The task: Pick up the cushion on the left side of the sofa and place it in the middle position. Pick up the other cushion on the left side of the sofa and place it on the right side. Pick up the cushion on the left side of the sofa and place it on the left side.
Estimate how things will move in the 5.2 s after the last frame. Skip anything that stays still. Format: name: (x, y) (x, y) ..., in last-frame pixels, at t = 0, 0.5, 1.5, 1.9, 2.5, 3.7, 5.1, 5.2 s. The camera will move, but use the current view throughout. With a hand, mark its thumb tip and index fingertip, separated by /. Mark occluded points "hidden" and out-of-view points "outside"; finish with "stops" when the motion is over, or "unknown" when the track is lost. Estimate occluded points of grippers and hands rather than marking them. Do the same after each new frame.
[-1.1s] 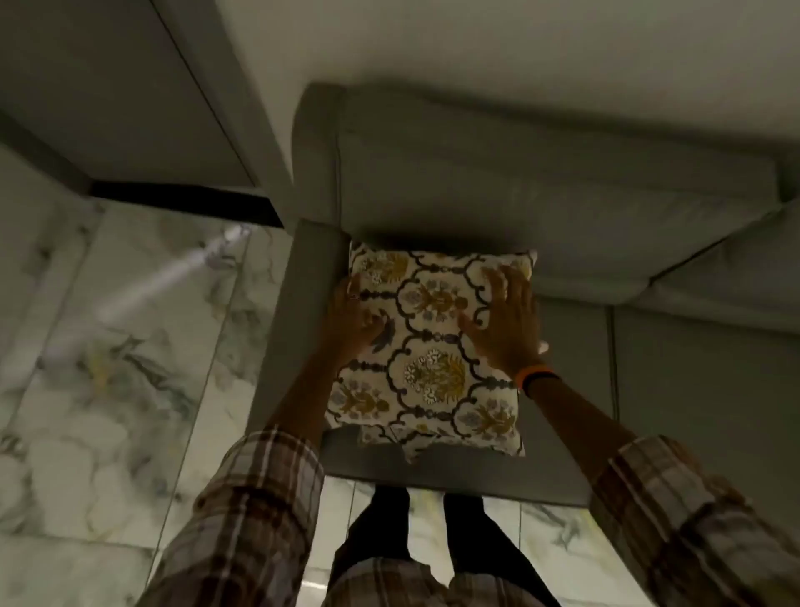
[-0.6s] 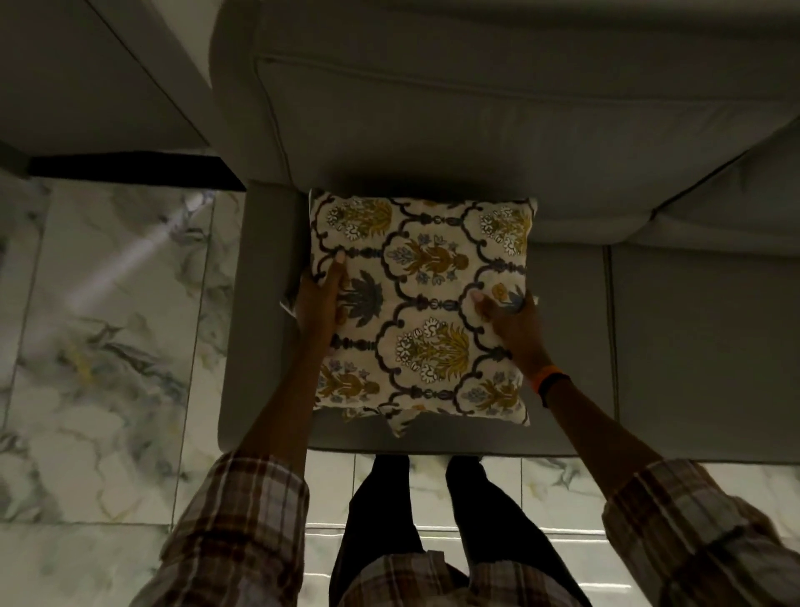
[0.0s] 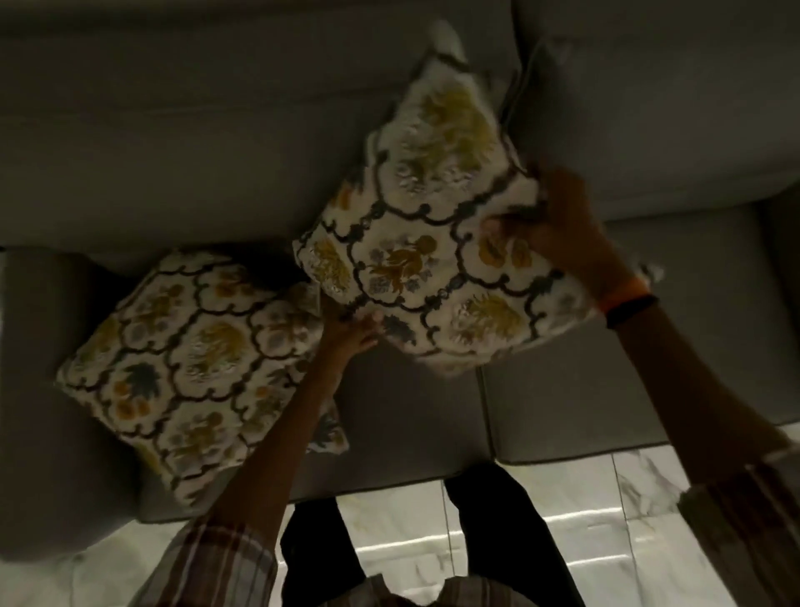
floral patterned cushion: (444, 238) (512, 225) (296, 277) stops
floral patterned cushion: (194, 365) (194, 365) (213, 354) (215, 357) (319, 345) outside hidden hidden
floral patterned cushion: (328, 432) (328, 432) (328, 432) (328, 432) (328, 432) hidden (232, 381) (219, 377)
left hand: (378, 319)/(367, 300) (453, 270)/(418, 242) (165, 329)/(130, 308) (148, 310)/(137, 305) (258, 392)/(220, 344) (780, 248)/(778, 207) (182, 380)/(171, 380) (180, 381)/(170, 371)
right hand: (478, 216)/(502, 172) (519, 211)/(557, 154) (242, 376)/(254, 382) (208, 380)/(223, 374) (361, 378)/(364, 333) outside (253, 358)/(313, 328) (250, 358)/(304, 329)

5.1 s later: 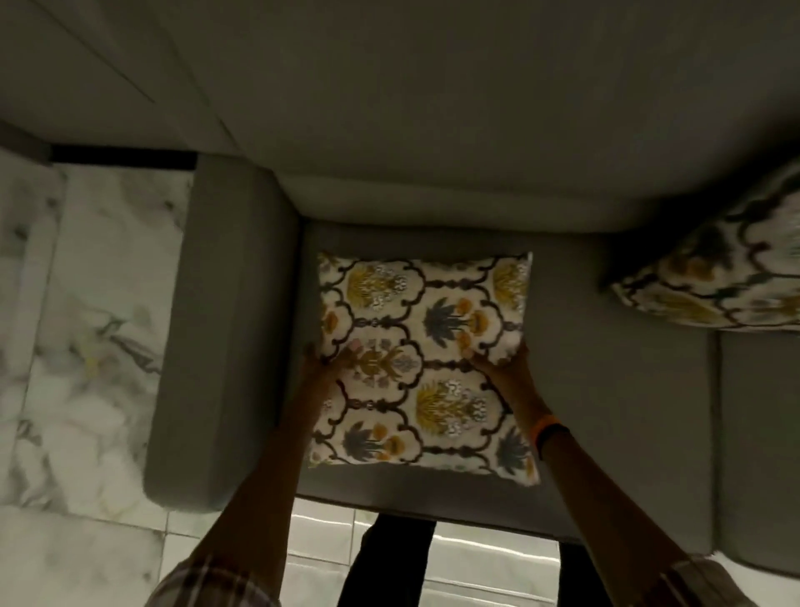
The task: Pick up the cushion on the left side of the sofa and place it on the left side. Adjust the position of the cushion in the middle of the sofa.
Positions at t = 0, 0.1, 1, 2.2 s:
floral patterned cushion: (725, 263) (725, 263) (725, 263) outside
floral patterned cushion: (425, 365) (413, 357) (404, 227) (448, 235)
left hand: (363, 349)/(336, 343) (361, 350)/(342, 333) (356, 250)/(300, 198) (732, 326)/(685, 232)
right hand: (460, 345)/(521, 320) (454, 343)/(512, 319) (453, 279)/(500, 224) outside

